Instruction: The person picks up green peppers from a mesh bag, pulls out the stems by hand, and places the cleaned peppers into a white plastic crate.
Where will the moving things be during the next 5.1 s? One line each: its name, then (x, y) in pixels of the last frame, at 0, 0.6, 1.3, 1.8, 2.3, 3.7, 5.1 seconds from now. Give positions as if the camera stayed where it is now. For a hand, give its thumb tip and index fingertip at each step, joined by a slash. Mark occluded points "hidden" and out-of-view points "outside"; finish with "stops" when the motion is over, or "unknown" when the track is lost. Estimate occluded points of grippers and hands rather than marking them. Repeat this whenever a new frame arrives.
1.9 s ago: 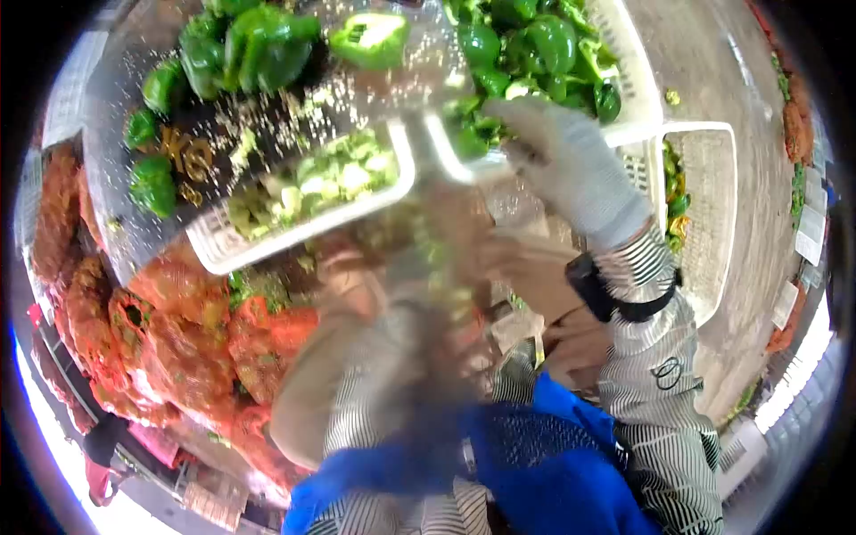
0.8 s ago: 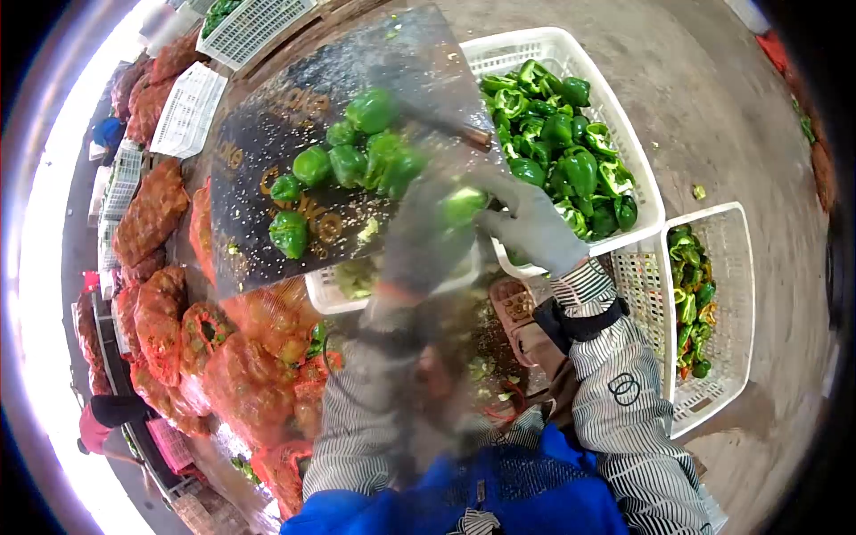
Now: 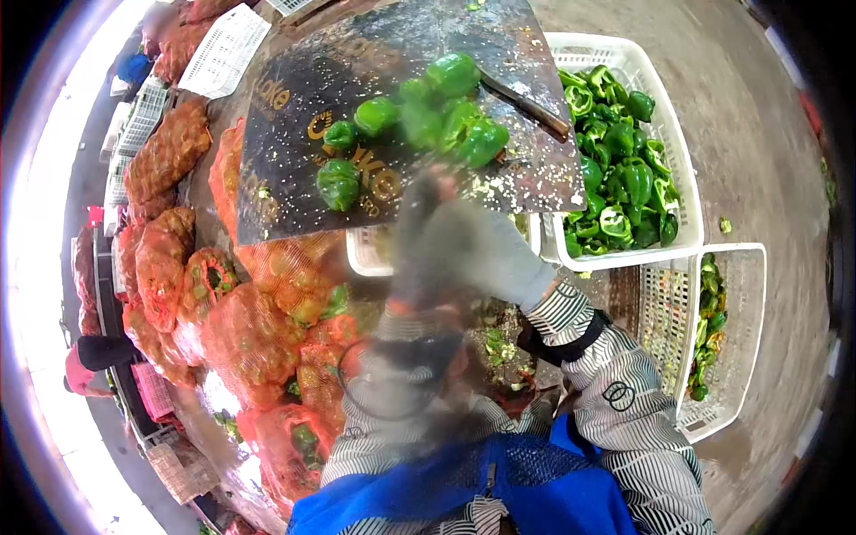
cut-open green pepper half: (436, 206) (403, 221) (409, 220) (396, 234) (439, 231) hidden hidden
wrinkled green pepper: (338, 185) (338, 185) (338, 185) (338, 185) (338, 185) (338, 185) (358, 200)
left hand: (436, 192)/(429, 161) (417, 221)/(412, 206) (411, 222)/(414, 199) (355, 222)/(374, 176) (412, 193)/(403, 169) (414, 216)/(401, 204) (330, 196)/(327, 174)
right hand: (451, 250)/(444, 213) (412, 258)/(416, 223) (429, 243)/(421, 218) (437, 244)/(426, 210) (471, 241)/(463, 206) (484, 258)/(499, 262) (413, 181)/(417, 171)

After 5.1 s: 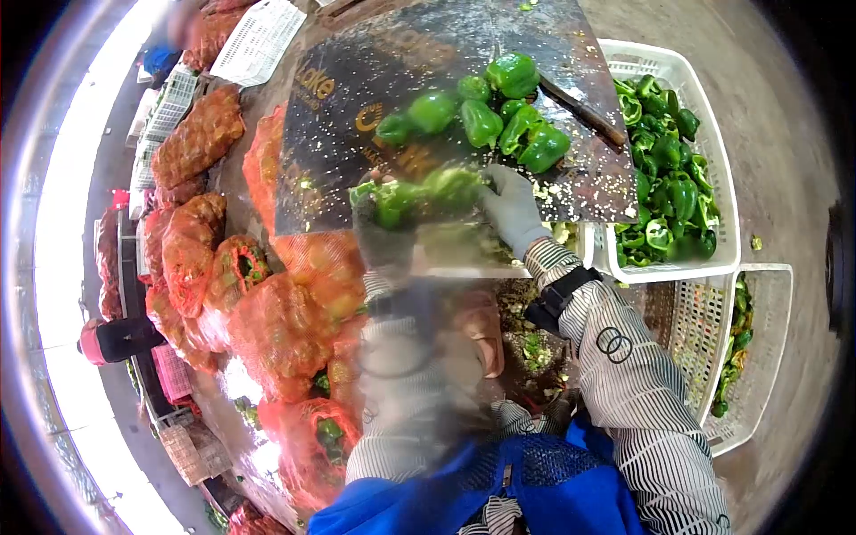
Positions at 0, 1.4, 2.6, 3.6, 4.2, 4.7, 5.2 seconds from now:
wrinkled green pepper: (417, 198) (464, 187) (493, 222) (502, 239) (493, 241) (511, 245) (516, 266)
left hand: (392, 193)/(387, 170) (535, 226)/(524, 191) (509, 202)/(498, 167) (469, 196)/(472, 170) (451, 210)/(454, 158) (499, 205)/(492, 171) (499, 209)/(504, 179)
right hand: (477, 183)/(481, 173) (531, 237)/(519, 198) (526, 237)/(506, 187) (523, 224)/(528, 200) (504, 266)/(496, 218) (499, 265)/(507, 228) (520, 259)/(515, 247)

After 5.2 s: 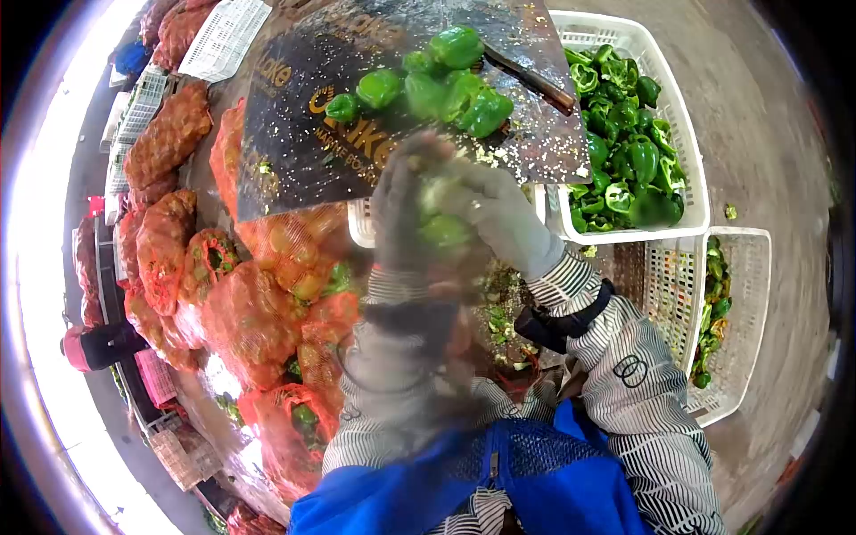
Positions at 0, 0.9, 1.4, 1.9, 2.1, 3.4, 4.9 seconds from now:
large split green pepper: (477, 106) (484, 94) (489, 125) (484, 141) (487, 133) (457, 160) (607, 98)
left hand: (418, 160)/(428, 135) (499, 119)/(479, 94) (515, 160)/(499, 142) (458, 141)/(445, 113) (445, 138)/(425, 132) (469, 176)/(467, 148) (494, 167)/(482, 137)
right hand: (443, 207)/(441, 199) (597, 109)/(614, 78) (500, 135)/(517, 115) (504, 156)/(506, 117) (512, 147)/(511, 94) (512, 167)/(483, 120) (587, 87)/(605, 69)

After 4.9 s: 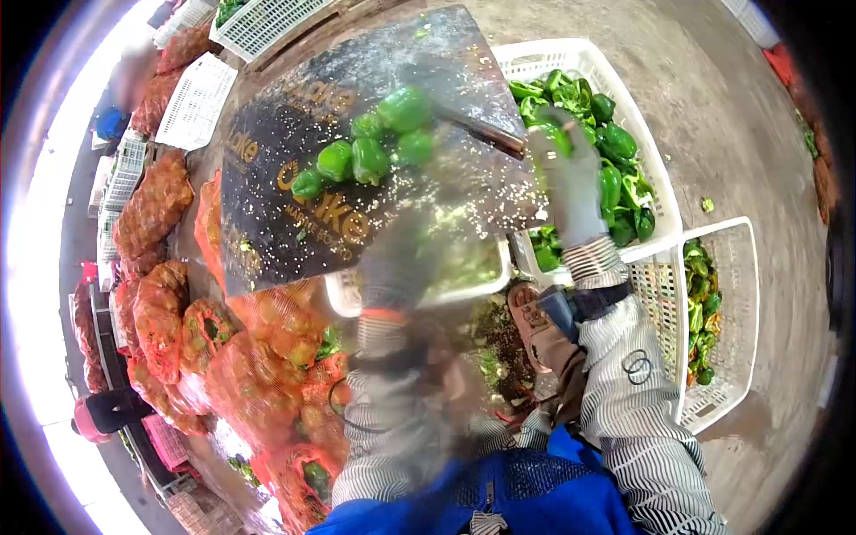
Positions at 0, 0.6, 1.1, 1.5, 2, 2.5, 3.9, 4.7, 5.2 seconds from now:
small green pepper: (416, 147) (441, 158) (450, 216) (405, 264) (405, 277) (321, 289) hidden hidden hidden
oblong green pepper: (370, 160) (370, 160) (370, 160) (370, 160) (370, 160) (370, 160) (400, 160) (408, 252) (322, 237)
left hand: (445, 238)/(431, 210) (467, 159)/(442, 137) (454, 237)/(429, 182) (436, 257)/(429, 227) (412, 262)/(388, 232) (284, 278)/(281, 246) (409, 174)/(393, 141) (456, 264)/(354, 209) (298, 241)/(315, 192)
right hand: (525, 140)/(543, 113) (519, 157)/(518, 136) (454, 237)/(447, 213) (410, 282)/(392, 244) (394, 283)/(385, 272) (402, 283)/(390, 244) (501, 178)/(496, 156) (421, 205)/(427, 192) (428, 157)/(426, 148)

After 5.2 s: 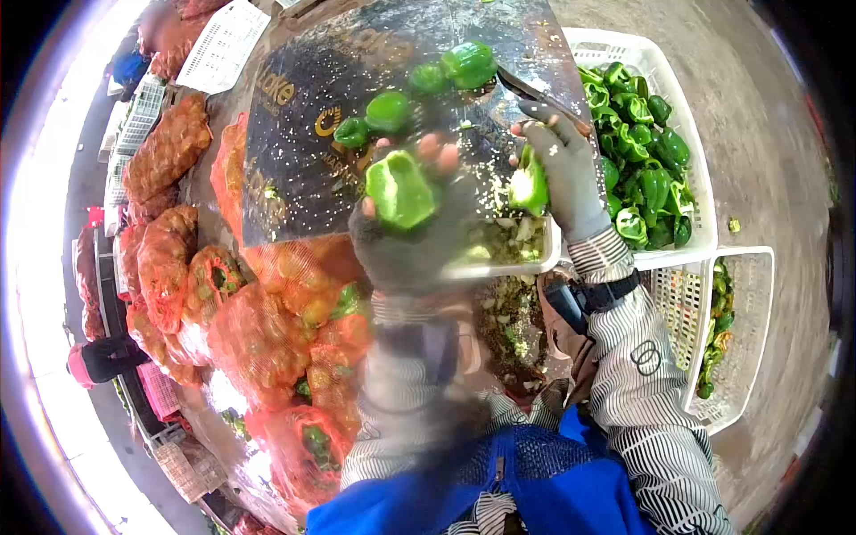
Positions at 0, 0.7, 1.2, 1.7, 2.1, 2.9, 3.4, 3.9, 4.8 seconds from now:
oblong green pepper: (400, 190) (482, 204) (698, 155) (566, 226) (507, 205) (516, 224) (543, 250) (546, 240) hidden
left hand: (373, 191)/(395, 137) (488, 186)/(469, 146) (703, 165)/(698, 88) (581, 257)/(580, 220) (485, 201)/(510, 207) (541, 240)/(526, 199) (561, 259)/(545, 230) (516, 216)/(493, 192) (411, 109)/(382, 82)
right hand: (523, 124)/(517, 114) (487, 198)/(481, 175) (544, 236)/(543, 233) (571, 177)/(554, 174) (503, 227)/(498, 165) (526, 206)/(507, 196) (530, 209)/(523, 209) (544, 189)/(539, 191) (634, 154)/(637, 141)

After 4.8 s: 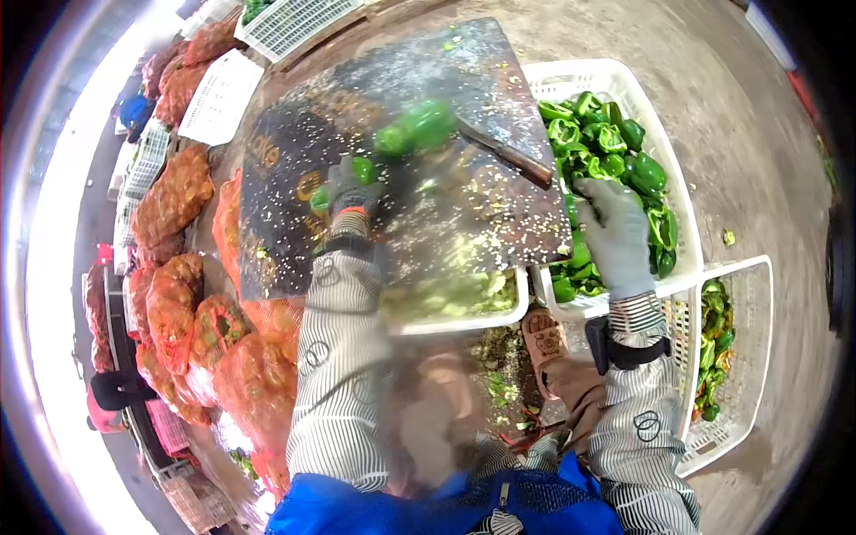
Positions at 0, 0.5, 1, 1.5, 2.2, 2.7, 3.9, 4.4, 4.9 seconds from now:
round green pepper: (358, 171) (451, 252) (372, 260) (357, 269) (409, 302) (403, 295) (451, 302) hidden hidden
small green pepper piece: hidden hidden (451, 230) (485, 216) (485, 216) (485, 216) (485, 216) (461, 238) (435, 262)
left hand: (376, 174)/(347, 150) (462, 268)/(430, 217) (332, 263)/(363, 234) (311, 271)/(341, 227) (392, 268)/(400, 249) (371, 267)/(379, 253) (435, 267)/(448, 254) (510, 226)/(508, 194) (445, 255)/(457, 232)
right hand: (581, 200)/(586, 184) (455, 281)/(444, 228) (416, 245)/(425, 222) (380, 280)/(376, 243) (404, 323)/(394, 291) (423, 294)/(412, 267) (485, 285)/(480, 271) (638, 182)/(638, 169) (464, 295)/(456, 260)

